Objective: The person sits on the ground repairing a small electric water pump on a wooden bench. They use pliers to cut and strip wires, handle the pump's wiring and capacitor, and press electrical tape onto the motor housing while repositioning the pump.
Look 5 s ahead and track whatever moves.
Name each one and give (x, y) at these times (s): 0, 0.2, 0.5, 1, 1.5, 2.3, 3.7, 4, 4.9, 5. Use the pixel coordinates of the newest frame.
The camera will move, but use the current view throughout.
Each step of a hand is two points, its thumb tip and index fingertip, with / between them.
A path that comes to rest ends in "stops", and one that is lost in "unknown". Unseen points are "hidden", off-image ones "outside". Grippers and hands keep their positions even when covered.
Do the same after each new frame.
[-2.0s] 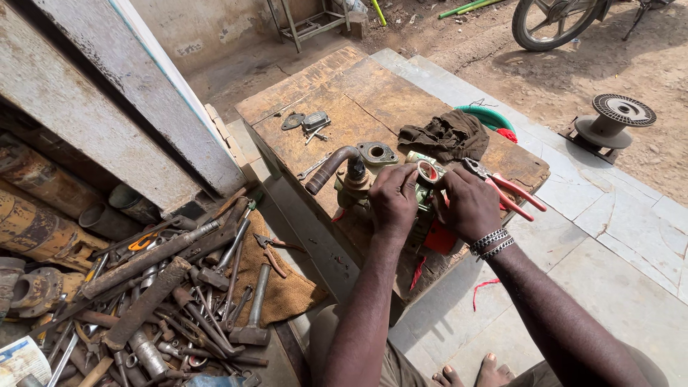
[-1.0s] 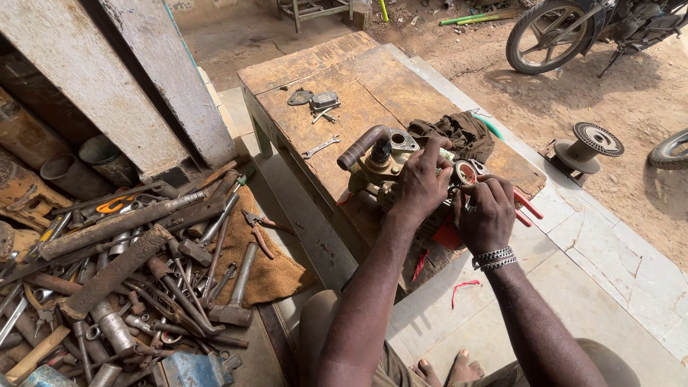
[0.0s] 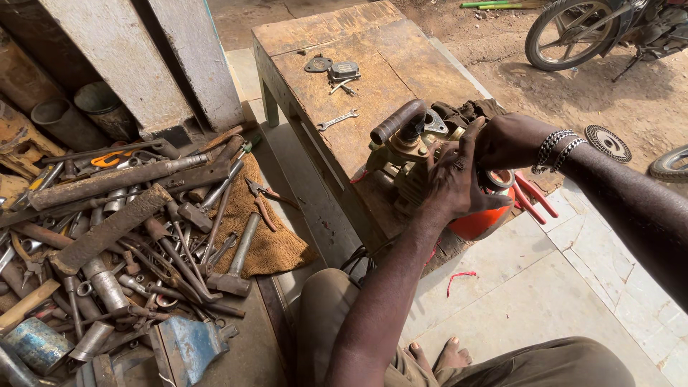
black electrical tape roll with red core: (498, 178) (499, 184) (490, 185) (463, 164) (469, 150) (466, 146) (458, 145) (466, 160) (477, 169) (479, 169)
left hand: (510, 205)/(477, 117) (513, 203)/(478, 123) (501, 194)/(480, 132) (476, 178)/(463, 144) (460, 159)/(458, 149) (473, 171)/(472, 156) (447, 169)/(448, 158) (449, 166)/(454, 156) (458, 170)/(461, 154) (462, 169)/(464, 158)
right hand: (480, 164)/(487, 159) (486, 166)/(498, 156) (478, 166)/(489, 165) (483, 174)/(481, 169) (485, 177)/(484, 168) (483, 160)/(477, 151) (473, 126)/(463, 115) (471, 154)/(465, 134) (469, 183)/(480, 148) (473, 184)/(482, 151)

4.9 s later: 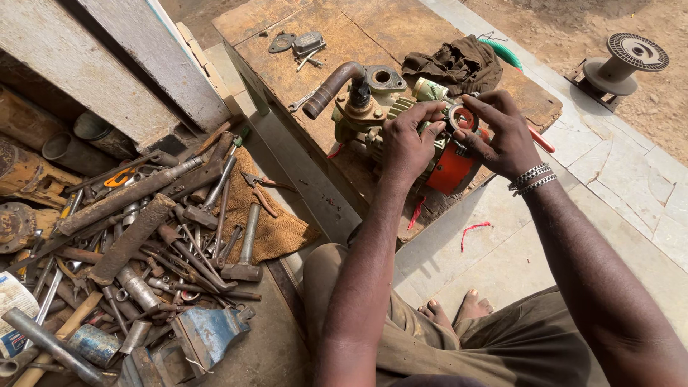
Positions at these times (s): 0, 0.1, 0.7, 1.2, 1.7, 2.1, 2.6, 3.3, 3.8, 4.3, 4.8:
black electrical tape roll with red core: (463, 119) (465, 119) (471, 117) (456, 119) (473, 132) (452, 134) (435, 119) (451, 109) (462, 106) (472, 114) (473, 120)
left hand: (442, 125)/(442, 108) (446, 123)/(446, 112) (450, 128)/(444, 110) (461, 124)/(455, 105) (483, 138)/(457, 112) (468, 145)/(446, 115) (418, 121)/(418, 92) (443, 128)/(434, 102) (444, 125)/(452, 109) (456, 120)/(452, 117) (458, 117)/(458, 107)
right hand: (457, 137)/(463, 97) (461, 136)/(464, 99) (470, 140)/(493, 94) (472, 129)/(483, 76) (489, 86)/(493, 82) (463, 113)/(476, 117) (459, 133)/(463, 130) (457, 133)/(467, 131) (460, 122)/(466, 117) (465, 143)/(474, 120) (463, 135)/(466, 96)

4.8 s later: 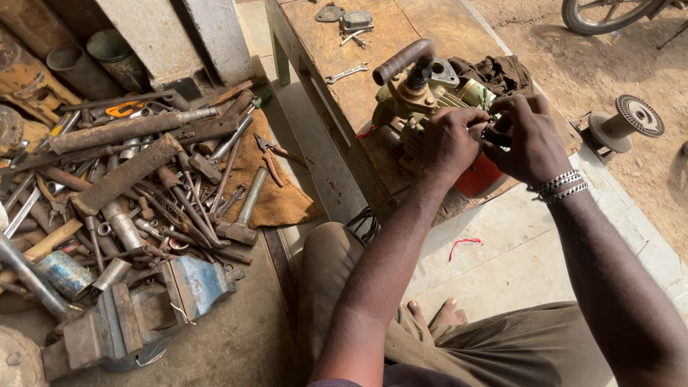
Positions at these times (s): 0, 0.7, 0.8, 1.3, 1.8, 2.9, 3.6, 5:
black electrical tape roll with red core: (498, 132) (493, 108) (497, 109) (512, 111) (519, 127) (510, 113) (495, 124) (498, 131)
left hand: (483, 126)/(486, 116) (493, 132)/(476, 82) (494, 132)/(480, 97) (503, 124)/(497, 113) (501, 124)/(497, 117) (493, 130)/(491, 116) (478, 121)/(474, 125) (477, 125)/(468, 121)
right hand: (484, 144)/(497, 107) (501, 145)/(512, 83) (503, 146)/(515, 85) (509, 140)/(538, 99) (518, 138)/(536, 111) (505, 134)/(529, 96) (487, 143)/(508, 105) (489, 148)/(520, 100)

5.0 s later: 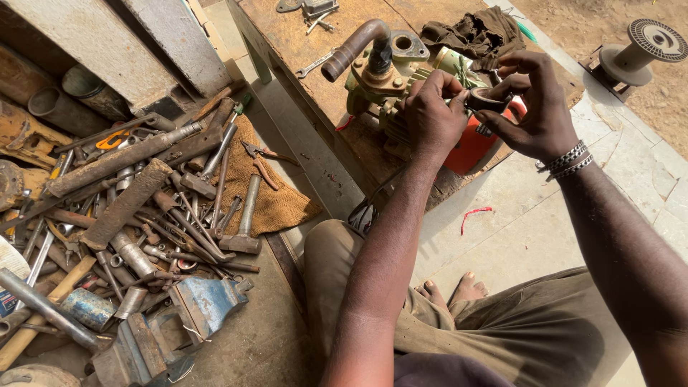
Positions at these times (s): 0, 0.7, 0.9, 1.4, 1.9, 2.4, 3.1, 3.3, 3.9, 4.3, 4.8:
black electrical tape roll with red core: (487, 99) (488, 75) (491, 80) (499, 97) (500, 101) (509, 103) (505, 67) (504, 87) (505, 96) (501, 107) (495, 108)
left hand: (466, 94)/(455, 92) (483, 101)/(470, 76) (481, 101)/(476, 80) (477, 95)/(475, 86) (482, 93)/(475, 92) (490, 91)/(476, 83) (489, 96)/(484, 71) (485, 99)/(489, 83) (488, 96)/(485, 90) (481, 97)/(477, 93) (473, 97)/(465, 98)
right hand: (481, 118)/(504, 62) (495, 97)/(489, 53) (489, 96)/(484, 67) (488, 120)/(487, 82) (490, 120)/(510, 62) (505, 118)/(527, 37) (497, 85)/(490, 55) (494, 98)/(491, 67) (501, 109)/(496, 74) (492, 122)/(490, 89) (486, 119)/(486, 92)

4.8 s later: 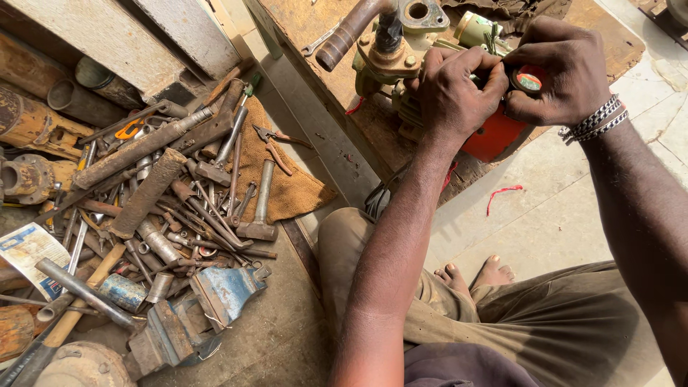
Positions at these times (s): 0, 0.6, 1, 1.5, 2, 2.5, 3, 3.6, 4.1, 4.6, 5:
black electrical tape roll with red core: (527, 82) (571, 281) (608, 29) (563, 44) (581, 38) stops
red and black spliced pump wires: hidden (504, 96) (479, 91) (451, 109) (466, 102) (463, 83) (480, 101) (513, 200) (507, 124) (505, 121) (510, 212)
left hand: (501, 68)/(492, 71) (497, 65)/(490, 71) (474, 70)/(479, 58) (448, 91)/(448, 83) (463, 87)/(461, 83) (427, 85)/(434, 65) (448, 120)/(450, 97) (449, 188)/(449, 173) (436, 152)/(438, 135) (435, 155)/(433, 138) (441, 190)/(442, 176)
right hand: (515, 94)/(517, 62) (607, 254)/(551, 254) (586, 26)/(616, 11) (549, 26)/(568, 15) (471, 120)/(479, 101) (472, 81)/(484, 63) (510, 96)/(508, 86) (560, 183)/(562, 177) (548, 116)/(560, 110) (550, 118)/(557, 105) (540, 202)/(544, 199)

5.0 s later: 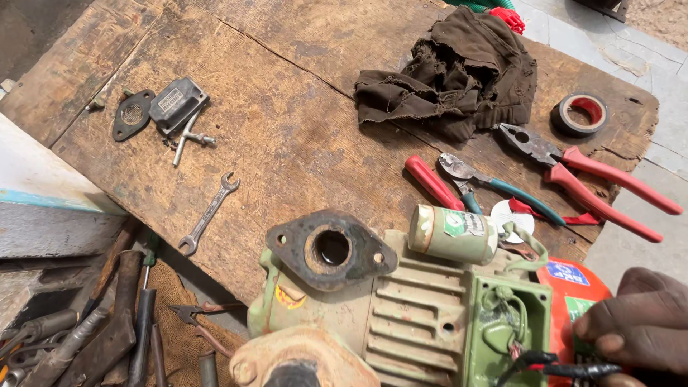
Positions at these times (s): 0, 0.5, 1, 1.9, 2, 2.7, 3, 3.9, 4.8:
red and black spliced pump wires: (559, 369) (500, 289) (455, 224) (447, 200) (437, 201) (427, 237) (433, 247) (444, 231) (449, 231)
left hand: (454, 376)/(449, 363) (445, 349)/(439, 338) (447, 264)/(439, 225) (411, 156)/(434, 136) (392, 176)/(409, 165) (401, 253)/(398, 231) (422, 273)/(408, 264) (431, 253)/(428, 228) (440, 268)/(440, 248)
right hand: (597, 347)/(600, 340) (536, 280)/(544, 264) (487, 211)/(468, 187) (481, 199)/(464, 178) (475, 207)/(456, 189) (459, 233)/(443, 212) (471, 232)/(453, 215) (464, 218)/(457, 209) (469, 238)/(455, 220)

